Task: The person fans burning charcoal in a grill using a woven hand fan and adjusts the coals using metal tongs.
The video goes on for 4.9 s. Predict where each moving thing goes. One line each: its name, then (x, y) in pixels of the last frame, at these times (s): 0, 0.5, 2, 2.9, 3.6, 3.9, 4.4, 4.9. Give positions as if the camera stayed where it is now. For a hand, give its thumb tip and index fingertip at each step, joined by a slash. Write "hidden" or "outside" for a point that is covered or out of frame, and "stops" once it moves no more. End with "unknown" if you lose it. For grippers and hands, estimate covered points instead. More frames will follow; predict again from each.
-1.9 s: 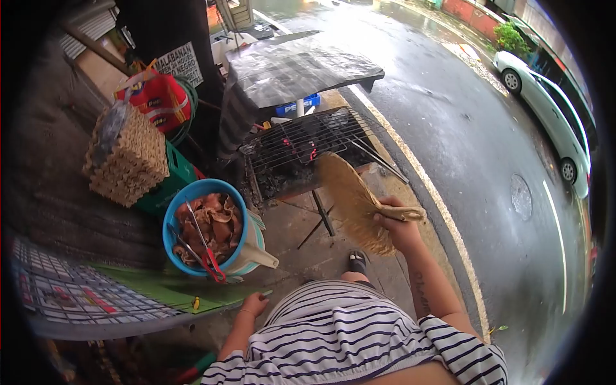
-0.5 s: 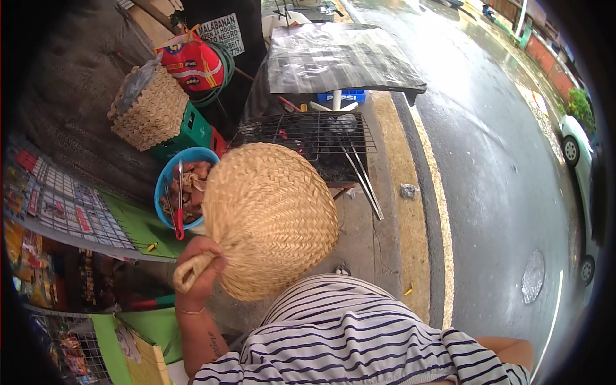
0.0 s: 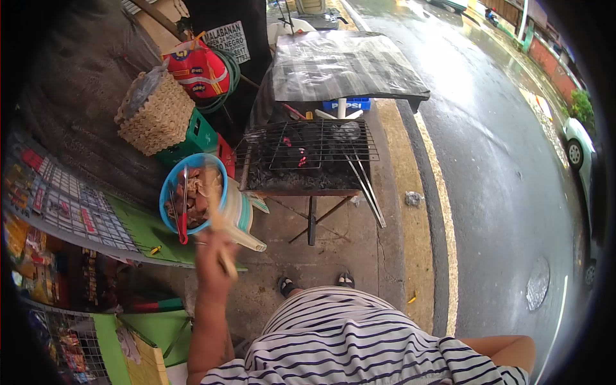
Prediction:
woven straw hand fan: (215, 207) (213, 206) (220, 96) (342, 141) (269, 86) (294, 120) (221, 163) (208, 191)
left hand: (232, 247)/(230, 240) (224, 236)/(221, 233) (262, 103)/(267, 92) (303, 104)/(313, 94) (274, 160)/(279, 100) (194, 214)/(203, 189) (217, 255)/(220, 249) (227, 267)/(229, 260)
right hand: (397, 329)/(392, 322) (398, 329)/(393, 319) (333, 267)/(334, 252) (366, 244)/(367, 232) (263, 152)/(291, 122) (287, 121)/(310, 114) (234, 153)/(248, 136) (228, 170)/(240, 157)

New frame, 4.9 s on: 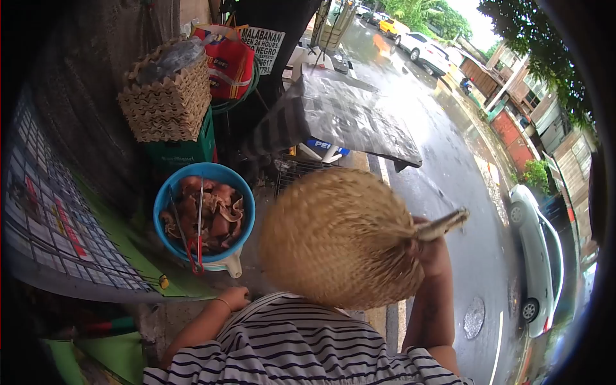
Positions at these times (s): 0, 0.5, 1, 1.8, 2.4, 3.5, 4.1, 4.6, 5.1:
woven straw hand fan: (342, 239) (388, 207) (415, 185) (388, 188) (411, 188) (384, 218) (406, 226) (375, 292) (436, 228)
left hand: (248, 303)/(246, 294) (248, 301)/(245, 294) (249, 303)/(245, 296) (240, 303)/(235, 299) (239, 304)/(235, 300) (230, 308)/(226, 305) (238, 328)/(233, 325) (259, 346)/(254, 342) (251, 338)/(245, 333)
right hand: (405, 230)/(408, 220) (412, 213)/(416, 201) (418, 192)/(423, 186) (416, 190)/(420, 185) (416, 193)/(420, 183) (410, 229)/(417, 218) (415, 239)/(419, 229) (414, 267)/(413, 257) (414, 256)/(421, 244)

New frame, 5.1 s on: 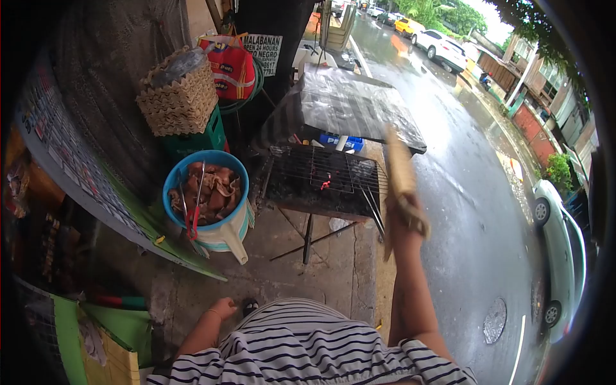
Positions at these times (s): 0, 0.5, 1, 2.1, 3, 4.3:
woven straw hand fan: (398, 183) (302, 241) (291, 240) (330, 230) (281, 250) (280, 266)
left hand: (236, 308)/(233, 304) (209, 308)/(206, 304) (221, 297)/(219, 293) (216, 303)/(214, 298) (213, 302)/(210, 297) (219, 296)/(218, 290)
right hand: (376, 214)/(384, 201) (344, 265)/(350, 253) (310, 268)/(312, 258) (338, 255)/(350, 246) (318, 273)/(321, 259) (319, 278)/(324, 263)

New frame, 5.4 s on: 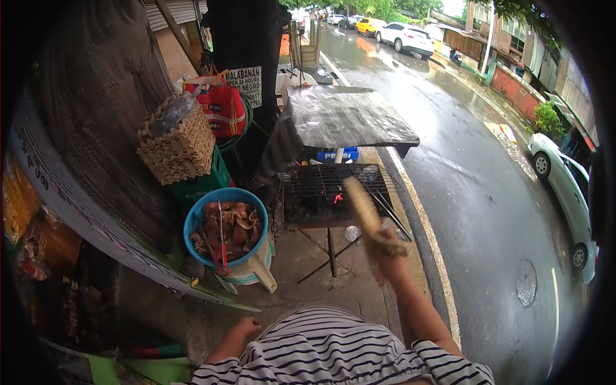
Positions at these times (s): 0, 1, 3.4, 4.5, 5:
woven straw hand fan: (366, 219) (319, 263) (349, 268) (337, 290) (361, 259)
left hand: (261, 328)/(257, 324) (263, 329)/(260, 325) (274, 353)/(270, 348) (280, 364)/(276, 358) (272, 354)/(270, 348)
right hand: (361, 253)/(365, 240) (352, 277)/(350, 262) (359, 286)/(361, 275) (357, 299)/(359, 291) (374, 273)/(381, 262)

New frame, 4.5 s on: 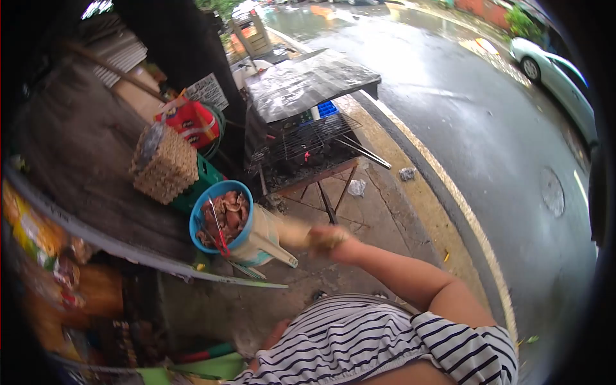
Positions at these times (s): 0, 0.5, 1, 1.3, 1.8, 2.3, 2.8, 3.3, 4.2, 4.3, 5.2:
woven straw hand fan: (294, 233) (309, 199) (322, 207) (311, 229) (259, 168) (327, 178) (350, 179) (283, 154) (317, 155) (334, 171) (265, 215)
left hand: (295, 327)/(292, 322) (286, 319)/(284, 314) (305, 270)/(286, 235) (300, 259)/(297, 247) (288, 188)/(286, 186) (304, 201)/(301, 199) (310, 208)/(311, 204) (286, 199)/(284, 192) (316, 196)/(316, 192) (314, 206)/(311, 201) (283, 265)/(275, 233)
right hand: (317, 238)/(317, 229) (327, 209)/(332, 197) (309, 236)/(323, 223) (301, 289)/(295, 250) (386, 285)/(388, 274) (427, 295)/(430, 291) (402, 263)/(404, 261) (391, 235)/(395, 232) (405, 240)/(407, 235) (404, 241)/(406, 235) (287, 238)/(293, 219)

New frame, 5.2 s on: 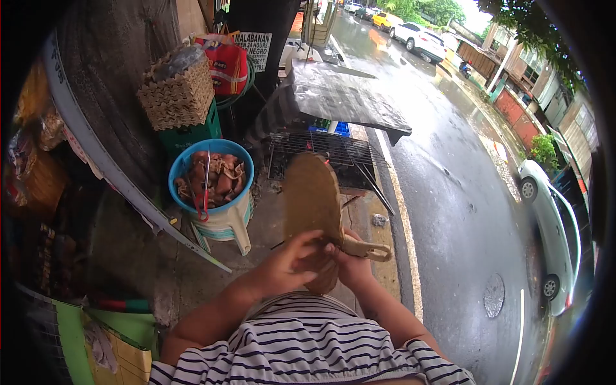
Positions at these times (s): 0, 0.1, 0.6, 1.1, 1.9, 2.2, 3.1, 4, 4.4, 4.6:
woven straw hand fan: (313, 212) (310, 206) (345, 173) (298, 222) (357, 171) (346, 174) (367, 185) (308, 214) (316, 198) (291, 243)
left hand: (312, 271)/(318, 235) (277, 260)/(277, 238) (220, 310)/(215, 309) (231, 307)/(226, 305) (233, 309)/(228, 308) (236, 306)/(230, 305) (238, 306)/(232, 303) (241, 310)/(234, 308) (236, 312)/(230, 310) (240, 309)/(234, 308)
right hand: (327, 245)/(333, 228) (346, 226)/(350, 217) (338, 217)/(342, 203) (326, 230)/(329, 214) (344, 206)/(348, 196) (348, 215)/(350, 208) (342, 212)/(347, 203) (339, 214)/(341, 202) (336, 223)/(335, 209) (331, 252)/(326, 232)

